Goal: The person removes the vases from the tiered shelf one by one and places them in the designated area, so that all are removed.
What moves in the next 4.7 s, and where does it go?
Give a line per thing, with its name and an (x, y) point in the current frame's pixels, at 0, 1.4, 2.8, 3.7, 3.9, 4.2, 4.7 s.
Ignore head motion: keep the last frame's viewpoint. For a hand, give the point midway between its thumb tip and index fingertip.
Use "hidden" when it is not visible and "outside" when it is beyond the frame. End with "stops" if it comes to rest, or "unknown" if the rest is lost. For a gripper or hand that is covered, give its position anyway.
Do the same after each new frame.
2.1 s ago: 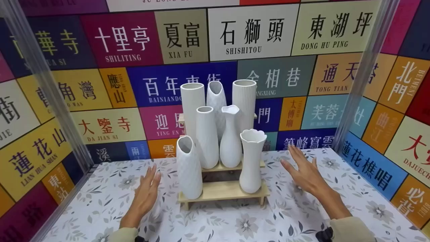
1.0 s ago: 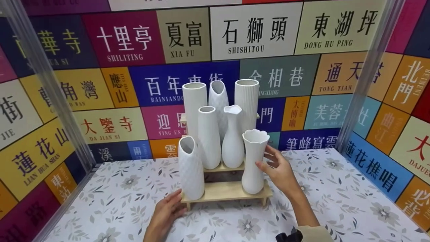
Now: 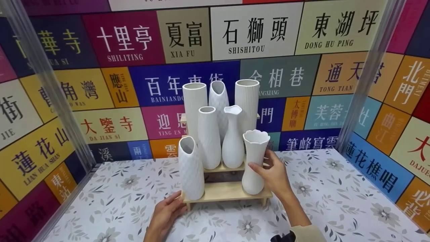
white scalloped-rim vase: (255, 163) (279, 149) (282, 151) stops
right hand: (259, 153) (284, 135) (289, 140) (292, 138) (296, 136) (299, 141) (271, 153)

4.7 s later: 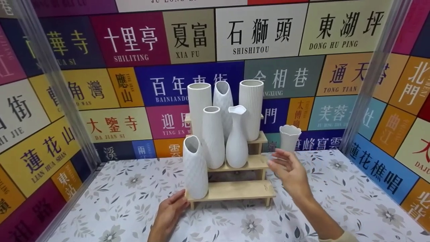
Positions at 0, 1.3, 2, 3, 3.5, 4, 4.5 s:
white diamond-textured slant-top vase: (196, 168) (196, 168) (195, 168) (198, 168) (223, 163) (254, 163) (289, 153)
right hand: (275, 153) (206, 159) (201, 162) (205, 161) (229, 159) (262, 159) (295, 148)

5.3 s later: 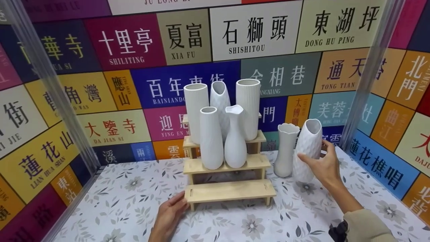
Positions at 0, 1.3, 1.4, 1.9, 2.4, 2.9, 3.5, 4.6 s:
right hand: (316, 142) (312, 144) (313, 145) (315, 145) (315, 146) (322, 148) (293, 144) (245, 141)

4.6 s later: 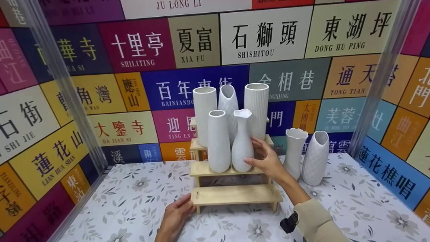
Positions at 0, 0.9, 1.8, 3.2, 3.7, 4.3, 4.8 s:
white bulbous narrow-neck vase: (243, 143) (242, 142) (248, 145) (317, 164) (342, 170) (345, 165) (342, 163)
right hand: (253, 146) (248, 146) (252, 148) (322, 165) (346, 171) (350, 163) (347, 163)

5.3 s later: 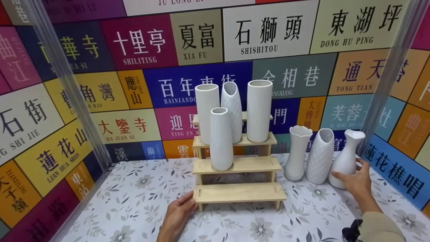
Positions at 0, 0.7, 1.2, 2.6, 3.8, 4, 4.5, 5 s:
right hand: (351, 161) (352, 164) (358, 165) (272, 151) (234, 143) (233, 143) (229, 141) (228, 142)

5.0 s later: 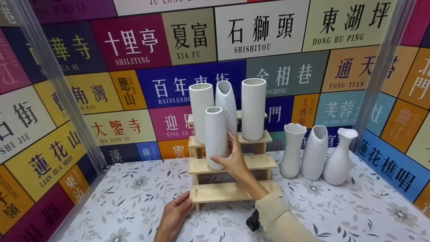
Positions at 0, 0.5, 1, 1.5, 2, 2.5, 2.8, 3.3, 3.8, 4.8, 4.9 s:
white tapered round-mouth vase: (216, 138) (216, 139) (222, 142) (246, 141) (271, 147) (291, 153) (297, 157) (299, 166) (300, 169) stops
right hand: (223, 141) (223, 140) (230, 143) (253, 144) (278, 151) (298, 154) (305, 158) (307, 165) (308, 168) (315, 167) (320, 162)

